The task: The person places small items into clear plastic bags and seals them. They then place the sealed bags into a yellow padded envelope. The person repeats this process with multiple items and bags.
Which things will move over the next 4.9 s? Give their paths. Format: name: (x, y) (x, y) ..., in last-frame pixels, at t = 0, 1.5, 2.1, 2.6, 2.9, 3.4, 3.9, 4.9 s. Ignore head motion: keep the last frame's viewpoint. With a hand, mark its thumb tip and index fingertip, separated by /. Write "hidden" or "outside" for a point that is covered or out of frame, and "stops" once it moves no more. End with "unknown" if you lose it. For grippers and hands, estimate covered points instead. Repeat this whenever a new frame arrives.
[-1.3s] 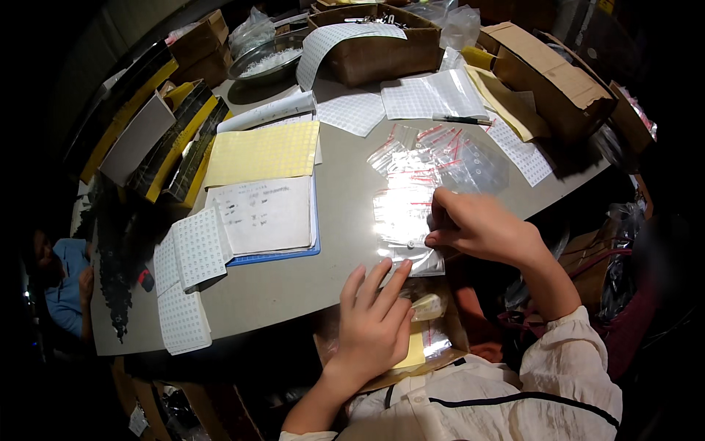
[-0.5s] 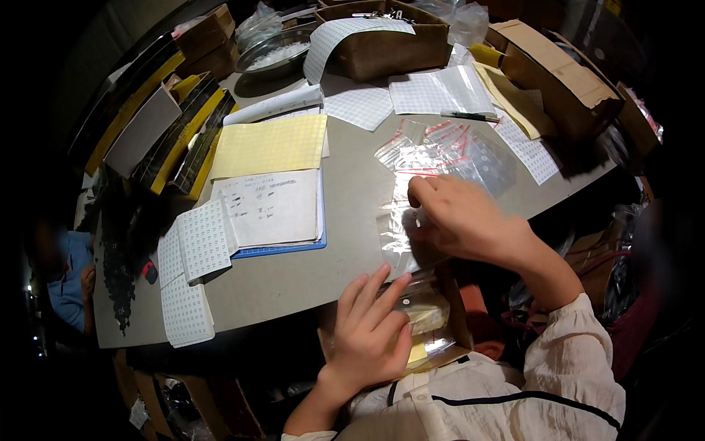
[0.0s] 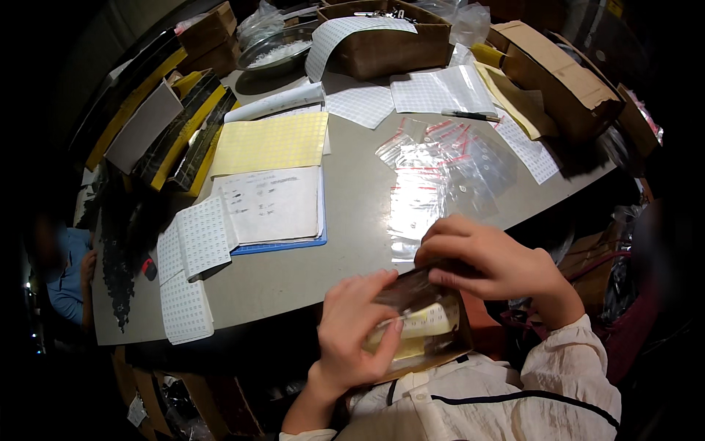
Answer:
yellow sticker sheet: (416, 333) (406, 318) (423, 314) (418, 320) (422, 319) (417, 331) (411, 335) (438, 318)
clear zip bag: (414, 226) (414, 226) (401, 230) (388, 246) (388, 246) (407, 277) hidden hidden
left hand: (394, 323)/(391, 316) (390, 281)/(384, 285) (402, 292)/(404, 284) (395, 306)/(388, 306) (402, 303)/(396, 305) (386, 321)/(381, 320) (390, 298)/(398, 289) (414, 285)/(413, 279)
right hand: (433, 288)/(425, 266) (443, 312)/(425, 295) (416, 225)/(422, 209) (436, 281)/(420, 259) (424, 253)/(421, 243) (434, 278)/(417, 233) (426, 305)/(407, 283) (440, 205)/(439, 200)

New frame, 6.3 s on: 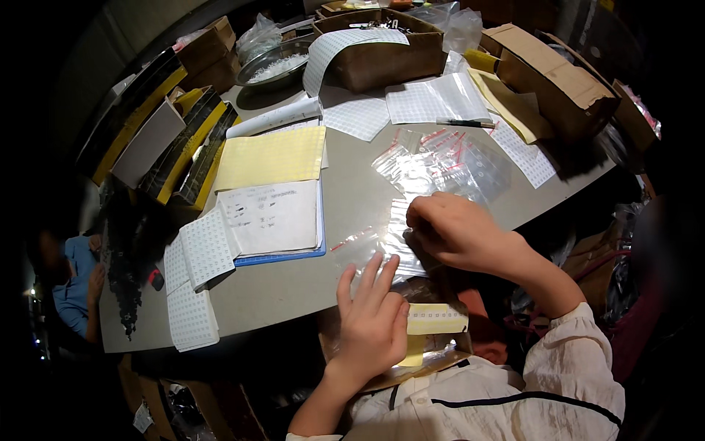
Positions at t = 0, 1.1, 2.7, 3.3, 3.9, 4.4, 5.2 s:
yellow sticker sheet: (424, 329) (411, 354) (418, 301) (417, 304) (398, 320) (396, 328) (391, 342)
clear zip bag: (369, 257) (410, 310) hidden hidden hidden hidden hidden
clear zip bag: hidden hidden (437, 204) (408, 241) (385, 273) (383, 283) hidden
clear zip bag: hidden hidden (404, 170) (404, 170) (398, 203) (405, 215) (433, 328)
left hand: (398, 308)/(394, 311) (363, 339)/(370, 338) (405, 307)/(409, 297) (411, 303)/(411, 291) (387, 313)/(382, 307) (385, 323)/(380, 318) (378, 330)/(376, 323)
right hand: (421, 238)/(419, 224) (444, 313)/(433, 284) (449, 257)/(448, 246) (430, 232)/(440, 208) (425, 236)/(420, 219) (426, 206)/(421, 167) (442, 327)/(430, 307)

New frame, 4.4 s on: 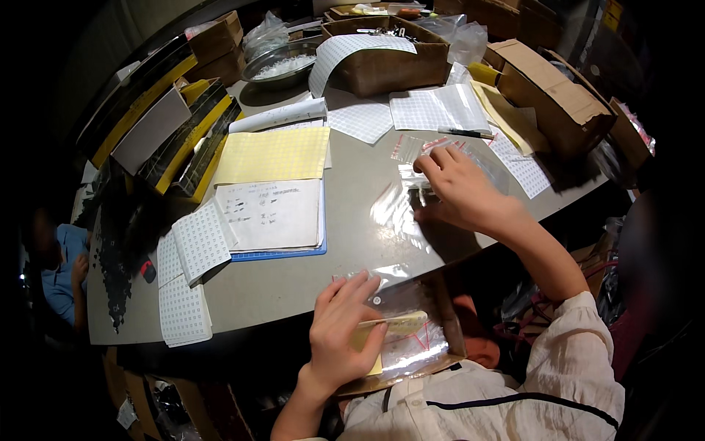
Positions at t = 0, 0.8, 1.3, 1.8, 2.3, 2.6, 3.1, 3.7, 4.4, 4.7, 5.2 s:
yellow sticker sheet: (391, 331) (385, 345) (394, 337) (390, 331) (395, 334) (390, 317) (384, 307) (394, 306) (397, 358) (393, 349) (418, 339)
clear zip bag: (401, 220) (427, 332) hidden hidden hidden hidden hidden hidden hidden hidden hidden
clear zip bag: (416, 187) (416, 187) (416, 187) (417, 194) (378, 269) (378, 269) (362, 270) (355, 274) (398, 325) hidden hidden
clear zip bag: (408, 151) (408, 151) (408, 151) (408, 151) (411, 152) (379, 222) (354, 235) (341, 237) (406, 317) hidden hidden
left hand: (380, 325)/(375, 320) (373, 332)/(371, 325) (374, 316)/(366, 315) (366, 311)/(359, 313) (378, 316)/(372, 311) (380, 315)/(377, 308) (375, 308)/(372, 302) (381, 304)/(373, 296) (380, 360)/(376, 352) (371, 337)/(366, 326) (381, 331)/(382, 312)
right hand: (422, 212)/(419, 174) (436, 330)/(426, 310) (432, 312)/(424, 297) (436, 199)/(439, 192) (416, 198)/(430, 179) (401, 219)/(406, 203) (392, 214)/(378, 201) (360, 233)/(348, 217) (438, 303)/(412, 297) (422, 343)/(397, 308) (446, 311)/(414, 305)

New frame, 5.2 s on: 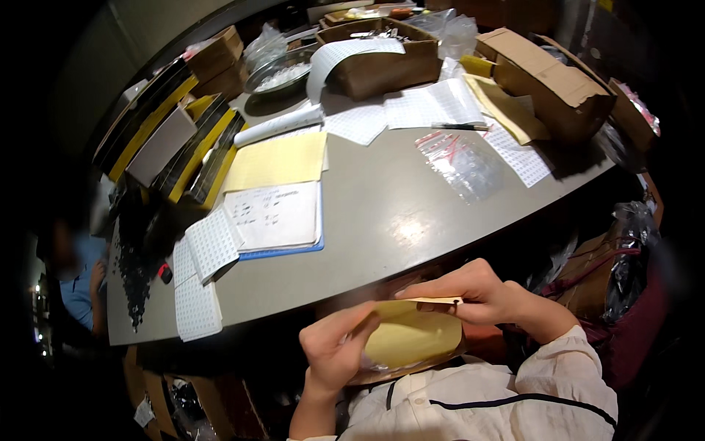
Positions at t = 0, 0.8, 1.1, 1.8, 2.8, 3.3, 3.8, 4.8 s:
yellow sticker sheet: (410, 331) (430, 331) (424, 329) (410, 320) (408, 311) (395, 299) (400, 300) (397, 314)
clear zip bag: hidden hidden hidden (463, 168) (463, 168) (463, 168) (399, 204) (389, 225)
left hand: (375, 323)/(375, 304) (401, 306)/(394, 271) (398, 304)/(392, 283) (389, 285)/(384, 290) (402, 276)/(398, 271) (378, 247)/(376, 249) (396, 277)/(397, 268) (402, 287)/(400, 281)
right hand: (438, 303)/(404, 297) (460, 317)/(429, 317) (467, 313)/(438, 305) (429, 298)/(429, 275) (439, 272)/(433, 258) (465, 226)/(460, 218) (431, 250)/(426, 240) (438, 244)/(424, 223)

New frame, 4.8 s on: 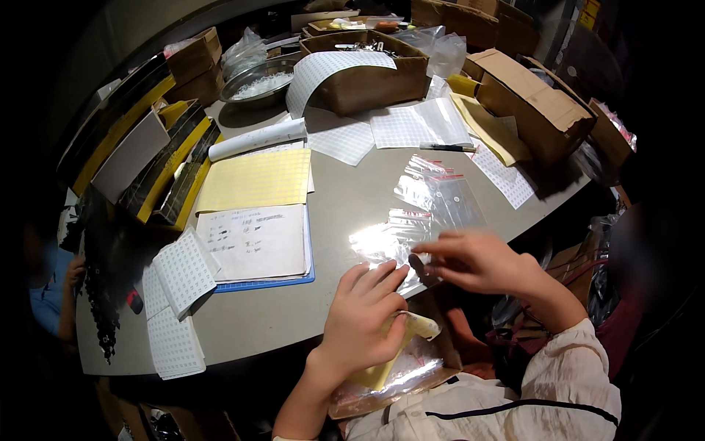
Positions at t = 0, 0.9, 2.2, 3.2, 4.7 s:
clear zip bag: hidden (423, 187) (403, 194) (421, 205) (397, 226)
left hand: (399, 314)/(397, 308) (396, 297)/(393, 276) (394, 298)/(390, 297) (402, 298)/(396, 296) (405, 295)/(393, 295)
right hand: (433, 268)/(418, 248) (411, 296)/(408, 282) (420, 194)/(424, 162) (459, 252)/(449, 219) (422, 242)/(416, 228)

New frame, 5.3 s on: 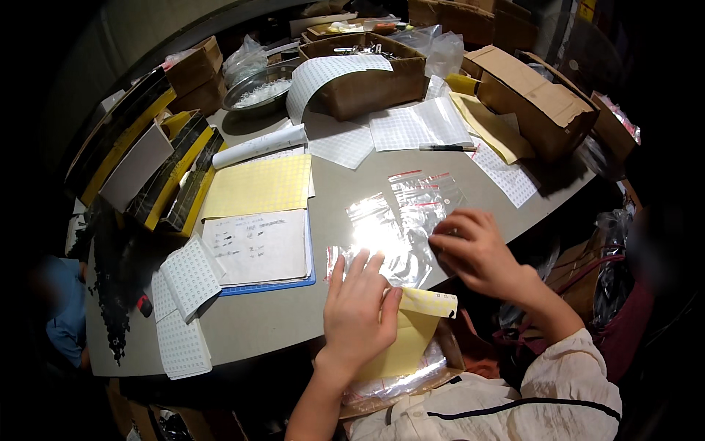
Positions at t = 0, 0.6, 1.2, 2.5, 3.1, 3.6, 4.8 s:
clear zip bag: (415, 204) (415, 204) (415, 204) (400, 226) stops
left hand: (391, 291)/(386, 278) (400, 289)/(395, 264) (389, 281)/(394, 263) (402, 290)/(396, 289) (398, 287)/(394, 274) (390, 282)/(392, 257) (380, 285)/(386, 260)
right hand: (448, 260)/(435, 240) (420, 293)/(415, 277) (426, 310)/(411, 300) (427, 246)/(415, 229) (426, 220)/(434, 204) (407, 287)/(404, 270) (435, 218)/(444, 200)

